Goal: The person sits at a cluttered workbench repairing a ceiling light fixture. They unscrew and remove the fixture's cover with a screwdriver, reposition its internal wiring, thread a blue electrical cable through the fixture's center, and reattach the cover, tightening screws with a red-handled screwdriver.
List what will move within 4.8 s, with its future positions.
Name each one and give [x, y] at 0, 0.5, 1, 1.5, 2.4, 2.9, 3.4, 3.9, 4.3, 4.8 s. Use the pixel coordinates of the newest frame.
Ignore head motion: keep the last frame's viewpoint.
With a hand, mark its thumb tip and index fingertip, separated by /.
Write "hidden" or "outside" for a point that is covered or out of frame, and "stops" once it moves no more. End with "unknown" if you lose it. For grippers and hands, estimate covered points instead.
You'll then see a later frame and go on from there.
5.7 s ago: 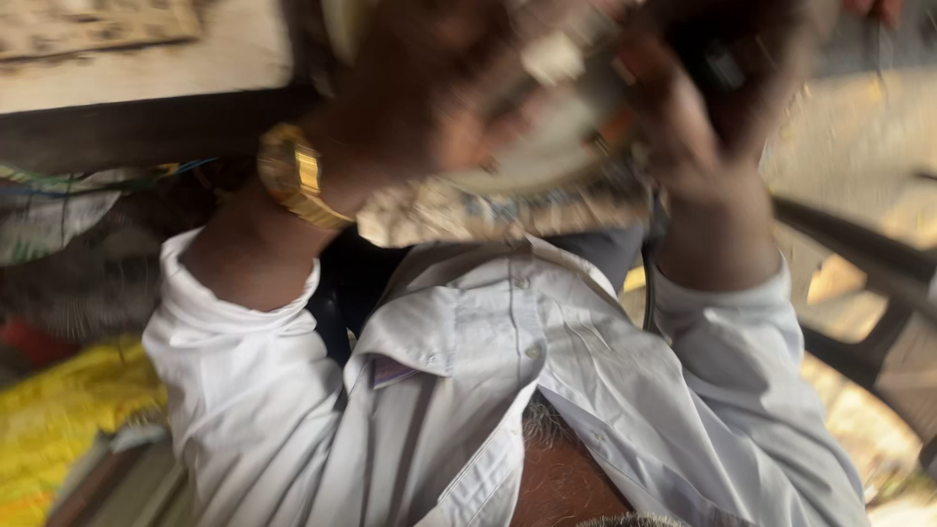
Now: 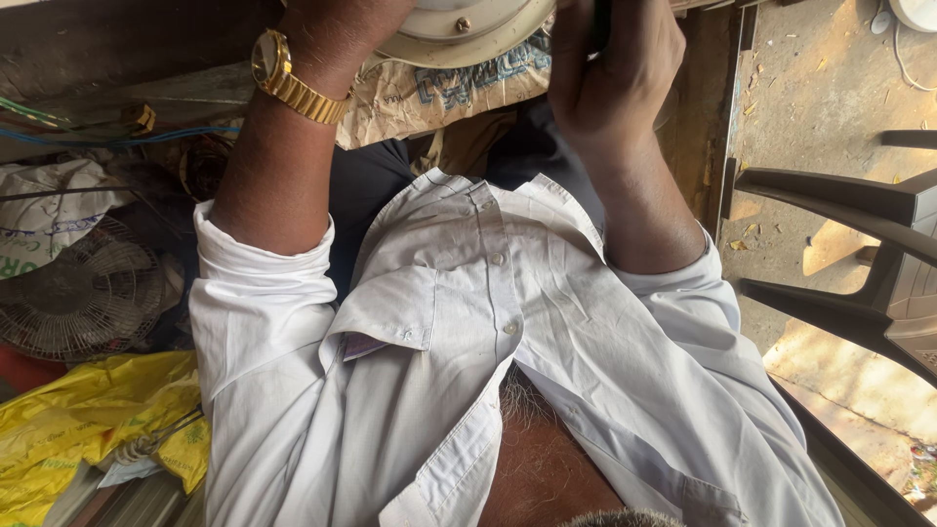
green-handled screwdriver: [597, 29] [583, 22] outside outside outside outside [634, 13] [539, 17] [527, 2] [534, 2]
right hand: outside outside outside outside outside outside [628, 16]/outside [527, 32]/[547, 2] [516, 21]/outside [522, 39]/outside

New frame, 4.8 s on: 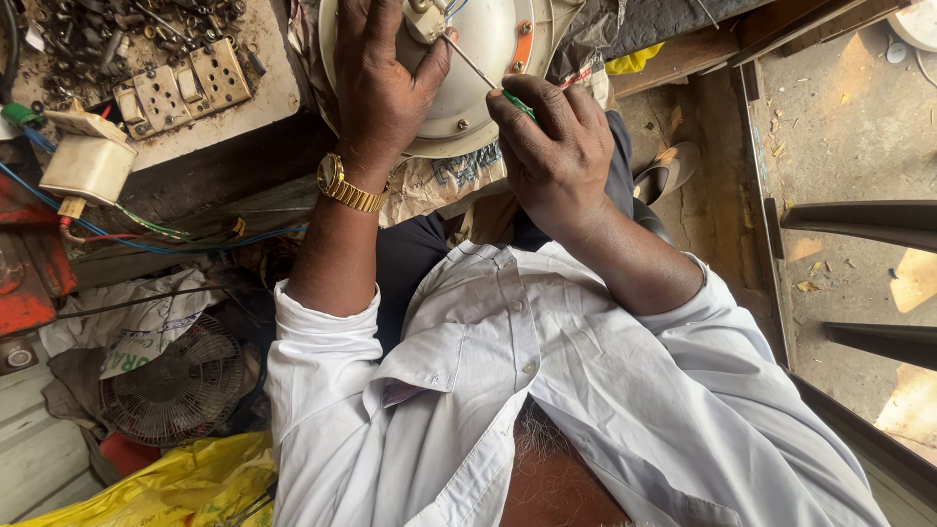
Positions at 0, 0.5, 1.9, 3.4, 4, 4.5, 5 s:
round cream fixture housing with wires: [448, 62] [450, 62] [452, 64] [454, 62] [450, 52] [449, 41] [449, 38]
green-handled screwdriver: [505, 95] [510, 97] [519, 82] [521, 85] [549, 68] outside outside
right hand: [503, 122]/[491, 95] [510, 124]/[494, 99] [522, 92]/[543, 72] [509, 89]/[534, 43] [533, 69]/[532, 39] outside outside

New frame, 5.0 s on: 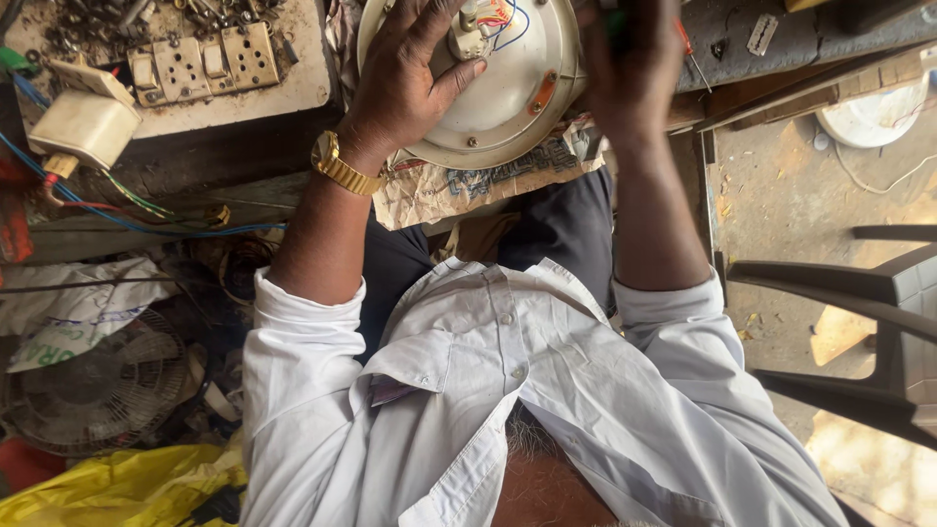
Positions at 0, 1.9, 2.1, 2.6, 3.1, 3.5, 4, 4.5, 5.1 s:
round cream fixture housing with wires: [474, 67] hidden hidden hidden [474, 52] [465, 45] [493, 61] [483, 67] [476, 31]
green-handled screwdriver: [615, 22] hidden hidden hidden hidden outside stops

